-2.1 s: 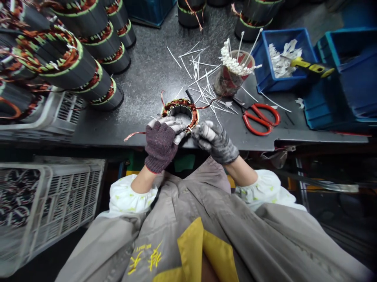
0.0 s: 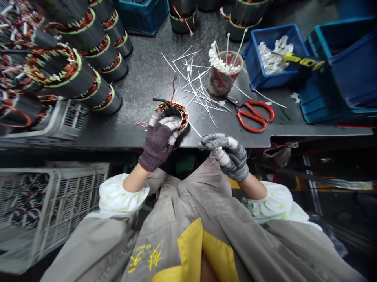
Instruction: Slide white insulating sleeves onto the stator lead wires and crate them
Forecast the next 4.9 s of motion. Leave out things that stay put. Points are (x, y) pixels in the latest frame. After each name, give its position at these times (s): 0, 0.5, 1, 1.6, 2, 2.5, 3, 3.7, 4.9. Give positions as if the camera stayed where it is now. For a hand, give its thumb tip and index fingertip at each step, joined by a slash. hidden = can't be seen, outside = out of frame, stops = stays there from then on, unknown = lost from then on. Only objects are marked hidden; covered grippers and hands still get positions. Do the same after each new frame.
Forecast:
copper-wound stator: (171, 120) (173, 120) (172, 119) (171, 118) (170, 118) (168, 116) (163, 119) (169, 118) hidden
thin white tie strip: (195, 131) (182, 130) (185, 130) (188, 130) (190, 130) hidden hidden hidden hidden
thin white tie strip: hidden hidden hidden hidden hidden hidden hidden (215, 60) (180, 132)
left hand: (176, 133)/(180, 127) (177, 133)/(180, 126) (176, 128)/(177, 120) (179, 135)/(184, 126) (183, 131)/(182, 122) (179, 135)/(180, 126) (165, 136)/(169, 131) (174, 132)/(176, 122) unknown
right hand: (210, 152)/(205, 151) (192, 151)/(186, 153) (185, 130)/(185, 130) (179, 133)/(181, 133) (203, 108)/(196, 109) (176, 117)/(173, 118) (178, 124)/(175, 123) (241, 79)/(242, 73) (186, 137)/(185, 135)

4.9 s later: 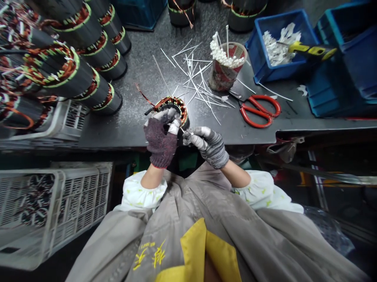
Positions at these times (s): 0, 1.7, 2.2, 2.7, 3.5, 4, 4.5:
copper-wound stator: hidden (170, 116) (175, 121) (177, 119) (178, 116) (175, 116) (173, 116)
red-handled scissors: (256, 109) (256, 109) (256, 109) (249, 109) (212, 124) (212, 116) (208, 129)
thin white tie strip: (181, 130) (186, 122) hidden hidden hidden hidden hidden
right hand: (188, 135)/(187, 133) (192, 111)/(192, 122) (173, 81)/(174, 96) (244, 115)/(258, 109) (204, 134)/(209, 116) (202, 122)/(214, 110) (194, 139)/(204, 129)

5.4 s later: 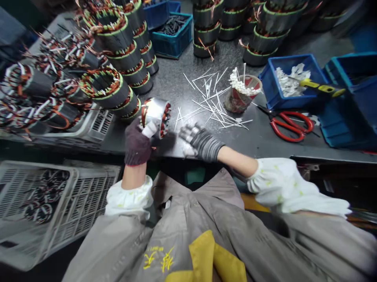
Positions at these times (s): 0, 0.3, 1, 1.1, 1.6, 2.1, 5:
copper-wound stator: (132, 121) (97, 116) hidden hidden hidden hidden hidden
stack of stators: (206, 26) (206, 26) (206, 26) (206, 26) (206, 26) (206, 2) (182, 66)
right hand: (183, 152)/(180, 134) (176, 136)/(171, 123) (180, 125)/(182, 112) (180, 125)/(182, 112) (185, 122)/(188, 108) (198, 131)/(196, 119) (259, 112)/(257, 109)

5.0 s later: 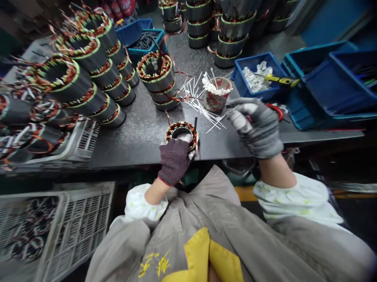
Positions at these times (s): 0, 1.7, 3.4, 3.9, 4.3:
yellow-black screwdriver: (280, 80) hidden (156, 137) (161, 134) (158, 135)
right hand: (229, 113)/(228, 110) (184, 136)/(173, 125) (186, 126)/(186, 126) (186, 127)/(186, 126) (184, 129)/(185, 127)

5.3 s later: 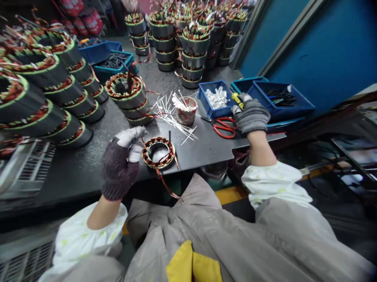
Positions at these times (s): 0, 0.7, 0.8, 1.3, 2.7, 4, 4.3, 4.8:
yellow-black screwdriver: (237, 100) (231, 106) stops
thin white tie strip: hidden hidden hidden hidden (173, 165) (180, 157) (181, 162) hidden
left hand: (137, 153)/(140, 134) (129, 157)/(136, 151) (138, 166)/(140, 160) (158, 164)/(154, 151) (162, 161)/(164, 154) (167, 159)/(169, 152) (166, 159)/(167, 153) (159, 164)/(159, 158)
right hand: (233, 108)/(238, 98) (181, 139)/(183, 136) (182, 139)/(183, 131) (157, 168)/(162, 162) (182, 178)/(178, 182) (176, 151)/(176, 155) (167, 154)/(174, 158) (167, 152)/(164, 158)

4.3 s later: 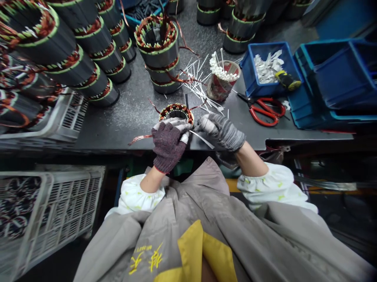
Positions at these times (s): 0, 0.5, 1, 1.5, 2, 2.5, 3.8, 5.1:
copper-wound stator: (177, 121) (175, 120) (185, 127) (181, 127) (178, 126) (175, 121) stops
thin white tie strip: (201, 139) hidden hidden hidden (213, 107) (206, 97) (208, 97) (208, 95)
thin white tie strip: hidden hidden hidden hidden hidden hidden (194, 140) (192, 126)
left hand: (186, 132)/(188, 127) (177, 136)/(178, 130) (186, 142)/(190, 135) (183, 143)/(187, 139) (182, 141)/(189, 135) (182, 133)/(183, 127) (182, 131)/(183, 129) (186, 133)/(189, 126)
right hand: (190, 126)/(195, 133) (191, 123)/(185, 130) (203, 113)/(197, 122) (188, 127)/(185, 127) (235, 71)/(238, 71) unknown

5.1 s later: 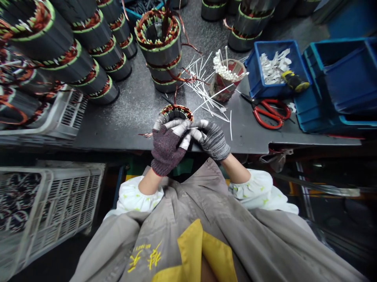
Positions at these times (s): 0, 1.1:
left hand: (186, 135)/(190, 127) (175, 140)/(179, 128)

